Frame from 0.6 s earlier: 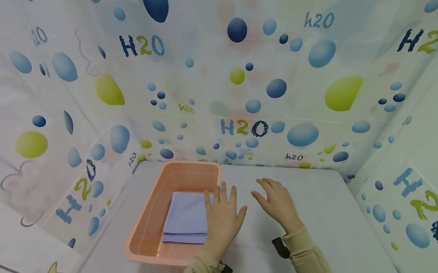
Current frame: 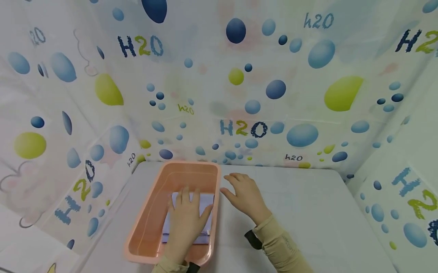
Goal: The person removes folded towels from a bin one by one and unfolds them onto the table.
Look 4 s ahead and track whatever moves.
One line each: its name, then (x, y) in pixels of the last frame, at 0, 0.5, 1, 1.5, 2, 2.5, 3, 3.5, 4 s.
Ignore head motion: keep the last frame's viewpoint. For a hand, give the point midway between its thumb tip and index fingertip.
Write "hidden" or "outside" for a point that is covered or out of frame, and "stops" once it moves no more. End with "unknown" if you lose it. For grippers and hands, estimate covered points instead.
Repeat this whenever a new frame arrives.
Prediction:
left hand: (200, 197) (168, 200) (157, 201) (154, 197) (147, 194) (147, 194) (153, 197) stops
right hand: (217, 183) (190, 188) (180, 193) (178, 194) (179, 192) (169, 185) (168, 184) (165, 176) (171, 183)

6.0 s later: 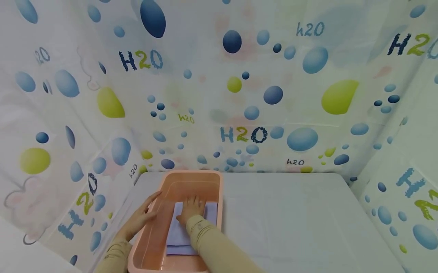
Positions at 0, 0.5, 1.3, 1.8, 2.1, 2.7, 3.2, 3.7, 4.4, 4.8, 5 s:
light blue towel: (192, 227) (192, 227) (192, 227) (191, 230) (191, 232) (191, 226) (192, 220) (193, 213) (189, 200) (188, 194) (188, 191)
right hand: (176, 207) (177, 211) (179, 210) (179, 212) (177, 214) (174, 208) (173, 203) (169, 197) (166, 195) (166, 190) (166, 185)

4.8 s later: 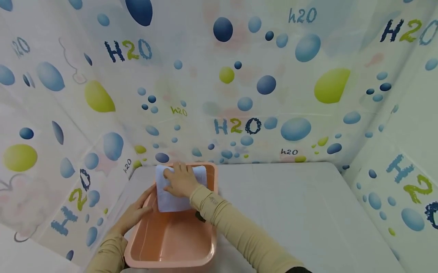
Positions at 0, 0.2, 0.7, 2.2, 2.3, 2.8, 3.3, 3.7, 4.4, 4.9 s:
light blue towel: (181, 187) (182, 185) (180, 178) (181, 174) (182, 173) (181, 173) (197, 181) (207, 185) (215, 183) (233, 184)
left hand: (150, 195) (150, 194) (149, 193) (170, 200) (171, 201) (167, 194) (174, 191) (183, 195) (191, 194) (210, 193)
right hand: (161, 184) (160, 179) (159, 170) (162, 159) (162, 158) (168, 153) (177, 159) (189, 159) (208, 152) (238, 159)

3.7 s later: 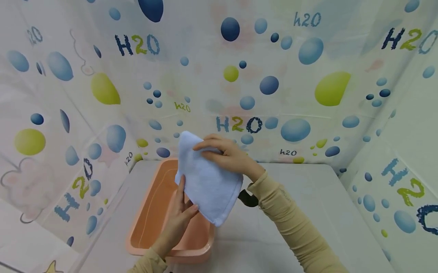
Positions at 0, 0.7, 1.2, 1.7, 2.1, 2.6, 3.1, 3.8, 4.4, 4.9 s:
light blue towel: (209, 179) (217, 177) (234, 179) (253, 191) (264, 201) (265, 209) (257, 207) (256, 208) stops
left hand: (185, 188) (193, 187) (212, 187) (231, 190) (248, 201) (247, 208) (237, 198) (237, 202) (237, 207) (230, 201)
right hand: (193, 153) (212, 147) (239, 155) (260, 169) (267, 179) (266, 189) (260, 189) (260, 193) stops

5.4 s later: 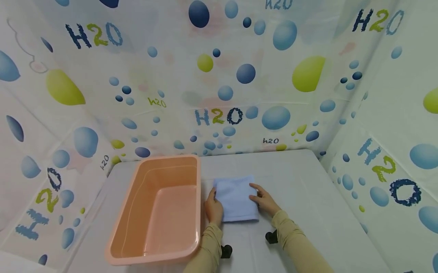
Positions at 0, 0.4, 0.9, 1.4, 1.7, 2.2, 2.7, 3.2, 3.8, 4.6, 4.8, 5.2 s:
left hand: (209, 193) (216, 195) (217, 196) (215, 195) (215, 195) (212, 200) (214, 205) (210, 202) (212, 206) (213, 210) stops
right hand: (244, 190) (245, 191) (248, 188) (249, 192) (248, 194) (249, 194) (237, 194) (217, 195) (217, 201) (216, 196) (216, 196) (212, 200)

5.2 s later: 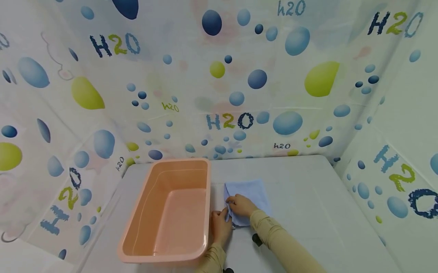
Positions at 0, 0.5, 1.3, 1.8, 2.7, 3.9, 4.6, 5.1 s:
light blue towel: (248, 202) (248, 202) (256, 199) (263, 198) (266, 202) (269, 205) (271, 218) (273, 229)
right hand: (222, 203) (228, 201) (263, 182) (283, 184) (302, 195) (307, 216) (312, 232) (316, 245)

